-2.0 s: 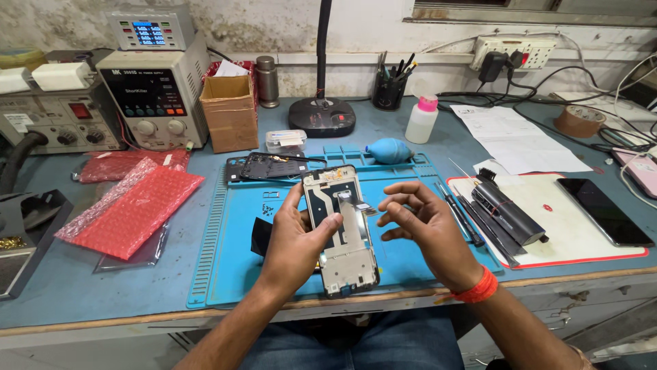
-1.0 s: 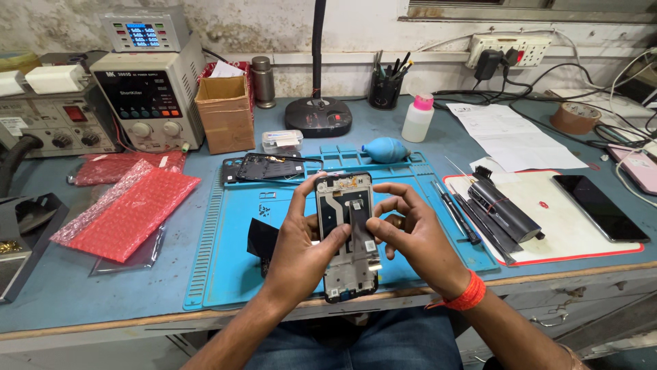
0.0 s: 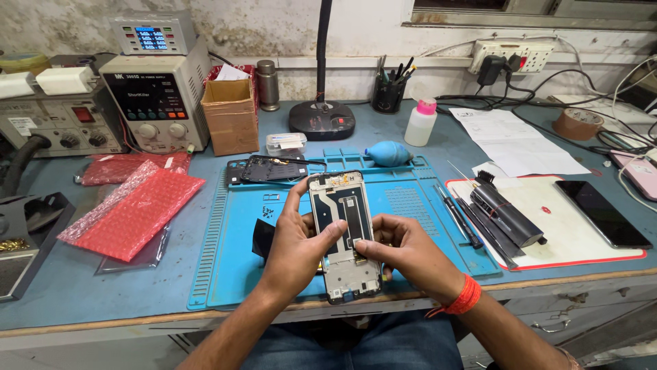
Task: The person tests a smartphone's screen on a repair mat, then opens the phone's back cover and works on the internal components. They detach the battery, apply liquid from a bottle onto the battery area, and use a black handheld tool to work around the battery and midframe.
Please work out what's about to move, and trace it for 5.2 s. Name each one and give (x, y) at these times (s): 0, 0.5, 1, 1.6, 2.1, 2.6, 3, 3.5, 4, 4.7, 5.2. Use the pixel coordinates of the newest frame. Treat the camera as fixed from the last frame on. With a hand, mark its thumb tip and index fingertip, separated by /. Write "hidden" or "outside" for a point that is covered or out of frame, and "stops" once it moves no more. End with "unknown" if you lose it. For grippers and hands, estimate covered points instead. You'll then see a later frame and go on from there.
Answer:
phone screen assembly with metal frame: (345, 236) (342, 229) (269, 195) (126, 198) (132, 210) stops
opened phone with yellow-edged battery: (264, 245) (264, 245) (264, 245) (264, 245) (264, 245) (308, 238) (299, 244) (299, 246) stops
small black speaker module with film: hidden hidden hidden (347, 243) (347, 243) (347, 243) (347, 243) (348, 243) (353, 242) (350, 219) (353, 230)
left hand: (344, 224)/(322, 178) (346, 223)/(319, 179) (298, 219)/(247, 153) (145, 218)/(106, 164) (279, 233)/(270, 182) (294, 277)/(307, 219) (290, 281)/(308, 222) (290, 281)/(306, 223) (290, 281)/(307, 222) (337, 259)/(339, 213) (337, 245)/(337, 232)
right hand: (361, 245)/(354, 241) (358, 238)/(352, 224) (303, 206)/(285, 202) (335, 216)/(325, 215) (352, 266)/(351, 206) (352, 264)/(347, 212) (352, 252)/(342, 228) (340, 254)/(334, 234) (347, 247)/(348, 242) (353, 222)/(345, 198) (354, 216)/(341, 212)

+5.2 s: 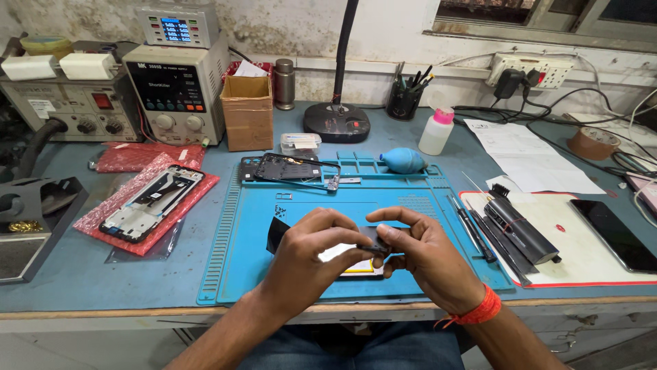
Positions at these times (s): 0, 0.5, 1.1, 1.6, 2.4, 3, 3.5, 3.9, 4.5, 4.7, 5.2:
small black speaker module with film: (374, 239) (374, 234) (368, 236) (367, 239) (367, 243) (367, 247) (361, 243) (298, 176) (244, 193) (249, 196) (249, 196)
left hand: (365, 257)/(367, 244) (364, 247)/(365, 232) (361, 243)/(363, 221) (360, 247)/(362, 232) (353, 245)/(361, 241) (351, 238)/(357, 243) (350, 233)/(358, 245) (285, 196)/(285, 181) (233, 201)/(232, 195) (234, 199)/(232, 190) (284, 217)/(281, 195)
right hand: (383, 227)/(368, 222) (392, 218)/(373, 214) (383, 233)/(370, 239) (380, 235)/(369, 244) (379, 238)/(368, 245) (378, 240)/(367, 249) (369, 244)/(363, 240) (365, 248)/(362, 219) (380, 225)/(378, 208) (387, 224)/(385, 206) (359, 284)/(353, 226)

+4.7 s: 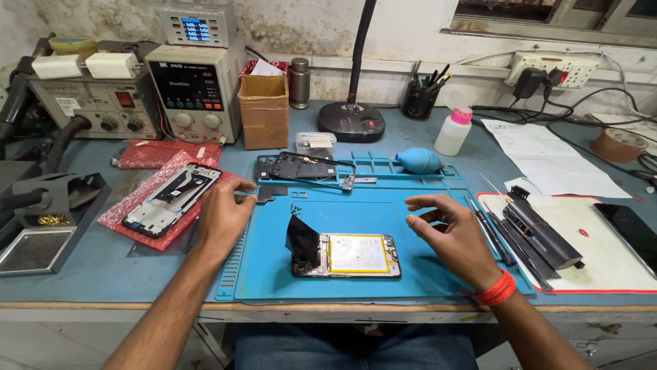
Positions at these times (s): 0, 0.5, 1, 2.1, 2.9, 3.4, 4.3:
left hand: (254, 196)/(253, 187) (306, 214)/(303, 192) (324, 255)/(330, 247) (327, 265)/(333, 251) (320, 281)/(316, 229) (319, 280)/(321, 240) (324, 282)/(338, 247)
right hand: (409, 223)/(407, 205) (381, 283)/(374, 225) (396, 287)/(382, 232) (409, 239)/(396, 236) (345, 242)/(332, 245) (361, 222)/(355, 223) (413, 265)/(394, 254)

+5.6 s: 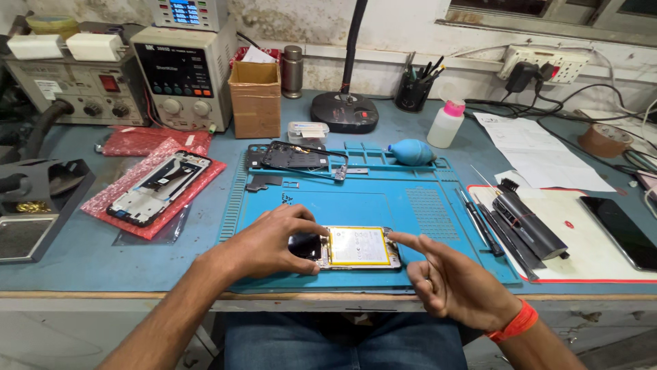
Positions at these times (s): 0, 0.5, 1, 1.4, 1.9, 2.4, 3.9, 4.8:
opened phone with yellow-edged battery: (346, 248) (347, 248) (347, 247) (352, 246) (354, 244) (355, 246) (366, 244) (364, 241)
black double-ended metal spudger: hidden hidden hidden hidden hidden hidden (523, 207) (451, 228)
left hand: (315, 274)/(326, 236) (317, 274)/(341, 234) (320, 274)/(328, 257) (323, 274)/(330, 257) (327, 270)/(332, 255) (327, 273)/(334, 257) (340, 270)/(350, 236) (348, 269)/(349, 227)
right hand: (426, 239)/(391, 237) (382, 277)/(377, 240) (396, 266)/(389, 245) (497, 226)/(496, 218) (508, 211)/(513, 199) (514, 221)/(518, 213) (523, 222)/(530, 226) (409, 248)/(411, 241)

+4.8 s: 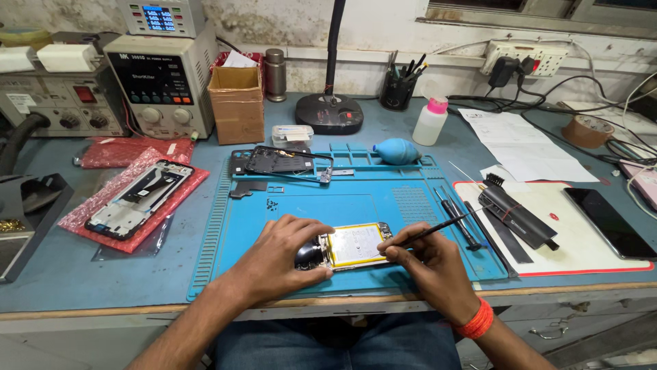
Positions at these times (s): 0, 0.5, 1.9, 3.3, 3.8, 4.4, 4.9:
black double-ended metal spudger: (431, 229) (414, 222) (399, 222) (474, 199) (449, 221) (430, 223) (411, 213)
right hand: (390, 251)/(393, 244) (380, 253)/(382, 245) (374, 258)/(374, 256) (433, 212)/(429, 202) (411, 246)/(408, 237) (399, 258)/(398, 252) (387, 258)/(393, 255)

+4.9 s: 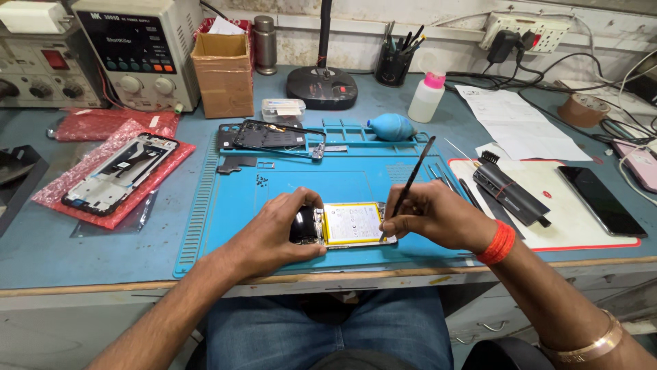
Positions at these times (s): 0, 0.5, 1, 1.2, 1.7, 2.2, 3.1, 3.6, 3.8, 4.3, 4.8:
opened phone with yellow-edged battery: (342, 225) (344, 221) (345, 216) (343, 212) (335, 209) (338, 223) stops
black double-ended metal spudger: (408, 187) (412, 173) (401, 213) stops
white bottle with pink cap: (426, 99) (426, 99) (426, 99) (426, 99) (416, 87) (383, 113) (335, 153) (338, 155) (345, 155) (339, 154) (337, 158)
slim black tool with silver end: (469, 195) (469, 195) (469, 195) (469, 195) (469, 195) (469, 195) (469, 195) (470, 198) (482, 102) (388, 86) (386, 92)
left hand: (322, 253)/(317, 208) (322, 247)/(323, 205) (325, 239)/(329, 199) (316, 235)/(318, 198) (303, 204)/(304, 191) (336, 180)/(322, 140) (350, 173)/(334, 136) (350, 177)/(335, 137) (355, 178)/(343, 137) (352, 178)/(336, 134) (319, 214)/(311, 137)
right hand: (385, 229)/(391, 226) (390, 214)/(386, 201) (420, 154)/(429, 140) (414, 88)/(459, 46) (395, 78)/(424, 57) (372, 115)/(388, 87) (463, 195)/(482, 202) (469, 197)/(476, 200) (471, 125)/(478, 104) (378, 92)/(392, 87) (375, 98)/(388, 94)

